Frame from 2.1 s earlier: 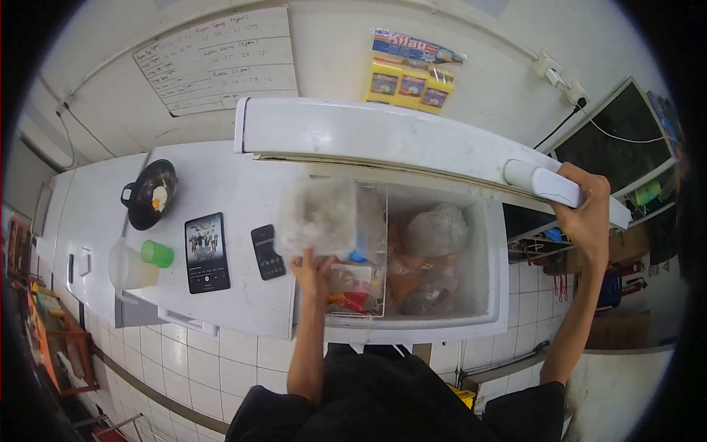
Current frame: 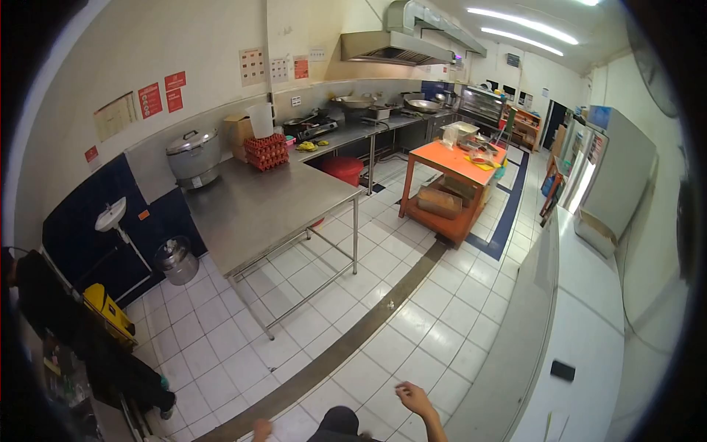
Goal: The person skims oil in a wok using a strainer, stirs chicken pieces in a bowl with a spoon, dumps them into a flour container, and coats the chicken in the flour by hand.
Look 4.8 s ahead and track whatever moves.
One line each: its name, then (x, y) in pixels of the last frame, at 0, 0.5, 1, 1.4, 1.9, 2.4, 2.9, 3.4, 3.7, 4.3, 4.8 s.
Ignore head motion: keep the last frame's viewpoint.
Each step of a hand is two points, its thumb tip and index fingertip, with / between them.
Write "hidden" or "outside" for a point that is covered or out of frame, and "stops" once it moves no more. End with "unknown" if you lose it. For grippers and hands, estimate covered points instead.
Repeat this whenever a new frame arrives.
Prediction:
yellow cloth: (307, 145) (307, 145) (307, 145) (307, 145) (311, 138) (387, 125) (390, 123) (386, 127) stops
large long-handled mesh strainer: hidden hidden hidden hidden (378, 97) (378, 97) (378, 97) (381, 93) (380, 95) (383, 95) (386, 83)

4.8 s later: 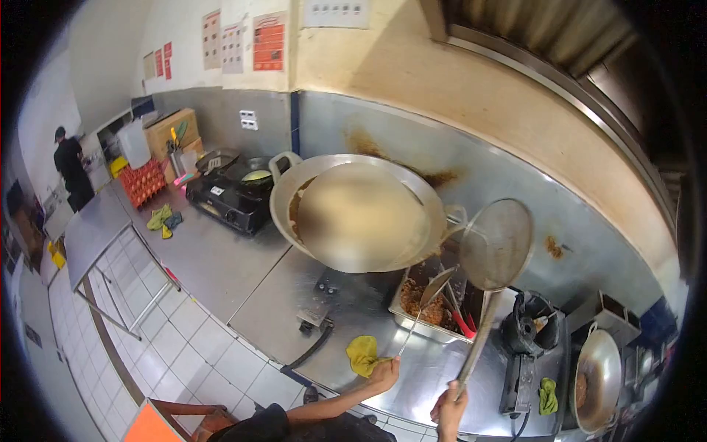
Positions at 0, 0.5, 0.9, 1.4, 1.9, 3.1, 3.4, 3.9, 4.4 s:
large long-handled mesh strainer: (496, 245) (419, 161) (373, 207) (332, 206) (346, 198) (370, 191) (363, 186) (363, 190) (361, 202)
left hand: (400, 358)/(395, 368) (399, 347)/(398, 354) (392, 346)/(393, 359) (403, 354)/(402, 357) (400, 350)/(402, 351) (392, 348)/(392, 352) (390, 350)/(390, 355) (390, 351)/(389, 357) (391, 357)/(390, 361)
right hand: (455, 381)/(449, 386) (454, 278)/(451, 296) (420, 292)/(414, 316) (380, 287)/(369, 306) (387, 299)/(371, 313) (370, 279)/(354, 288) (370, 268)/(350, 276) (351, 295)/(341, 289) (386, 346)/(371, 339)

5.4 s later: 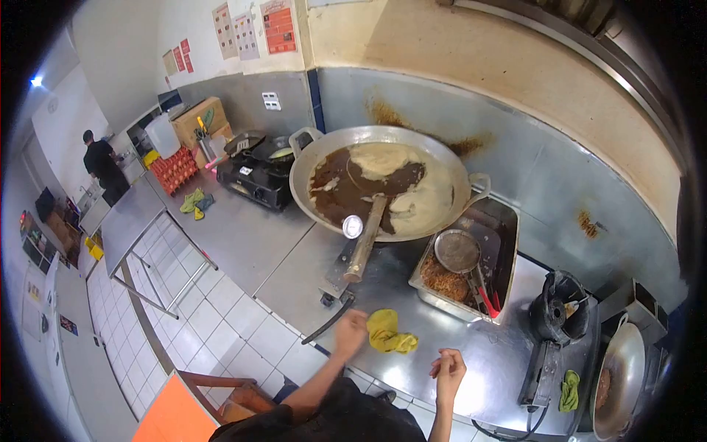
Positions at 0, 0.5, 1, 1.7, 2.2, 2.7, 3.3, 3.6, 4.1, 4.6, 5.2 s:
left hand: (364, 316)/(364, 317) (323, 298)/(332, 310) (323, 298)/(333, 308) (356, 328)/(357, 317) (448, 407)/(455, 402) outside unknown
right hand: (446, 352)/(441, 355) (358, 314)/(354, 318) (362, 301)/(356, 305) (385, 390)/(392, 391) outside unknown

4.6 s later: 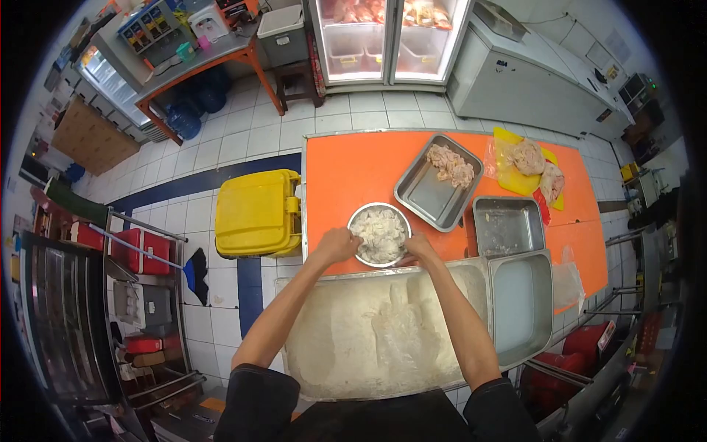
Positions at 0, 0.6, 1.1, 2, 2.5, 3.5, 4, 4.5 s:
round steel bowl of chicken pieces: (379, 234) (378, 226) (448, 261) (479, 332) (510, 345) (575, 341) (574, 337) (566, 330)
white plastic spoon: (358, 239) (364, 223) (444, 265) (505, 363) (512, 362) (499, 337) (525, 316) (572, 317)
left hand: (361, 241)/(349, 250) (369, 231)/(358, 231) (459, 278)/(462, 267) (507, 378)/(511, 376) (509, 378)/(506, 370) (506, 325)/(503, 324) (525, 310)/(522, 311) (575, 317)/(574, 313)
right hand: (402, 240)/(401, 233) (397, 242)/(392, 227) (461, 297)/(463, 266) (488, 356)/(496, 332) (511, 371)/(517, 353) (573, 363)/(575, 348) (573, 359)/(575, 344) (567, 350)/(567, 337)

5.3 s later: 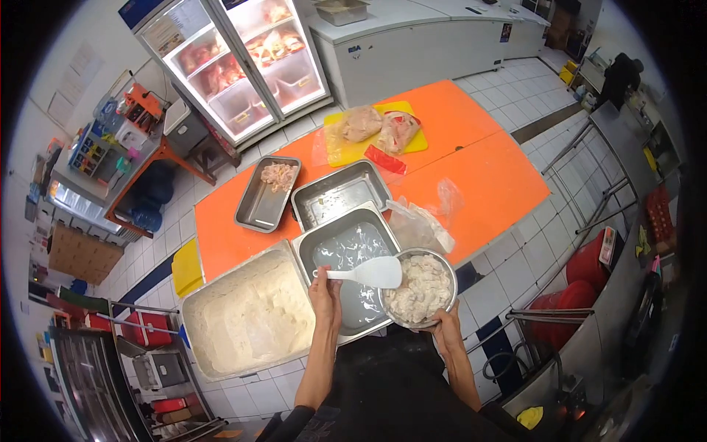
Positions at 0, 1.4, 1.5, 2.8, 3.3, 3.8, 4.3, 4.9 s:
round steel bowl of chicken pieces: (418, 288) (444, 308) stops
white plastic spoon: (362, 274) (262, 243) (264, 242) (266, 235) (267, 235) (270, 232) stops
deep steel pan of water: (351, 269) (360, 278) (360, 277) (367, 278) (370, 278) (375, 278) stops
left hand: (321, 270)/(332, 270) (304, 246)/(305, 235) (305, 246)/(306, 234) (311, 244)/(316, 231) (312, 245)/(320, 229) (317, 242)/(325, 227) stops
right hand: (436, 316)/(444, 294) (456, 328)/(465, 311) stops

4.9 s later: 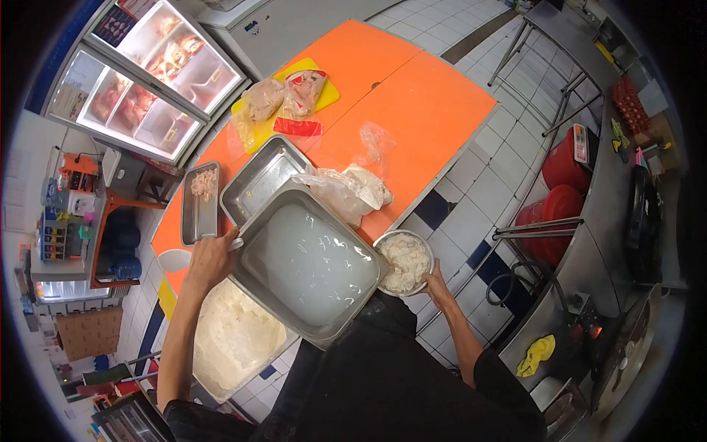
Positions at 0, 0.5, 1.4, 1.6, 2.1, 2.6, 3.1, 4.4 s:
round steel bowl of chicken pieces: (402, 263) (403, 263) (403, 264) (402, 263) (398, 263) (416, 243) (430, 176) (408, 149)
white plastic spoon: (184, 259) (186, 256) (186, 257) (185, 257) (198, 245) (191, 210) (400, 135) (409, 131)
deep steel pan of water: (306, 265) (307, 264) (307, 265) (303, 263) (291, 256) stops
left hand: (232, 249)/(236, 229) (233, 248)/(237, 227) (233, 247)/(236, 229) (231, 246)/(232, 232) (235, 237)/(233, 226) (206, 207)/(206, 213) (407, 118)/(412, 140) (402, 123)/(410, 142)
right hand: (421, 277)/(425, 259) (421, 278)/(426, 259) (421, 278)/(425, 260) (420, 279)/(425, 259) (419, 284)/(424, 258) (432, 268)/(440, 244) (452, 186)/(452, 172) (429, 133)/(424, 130)

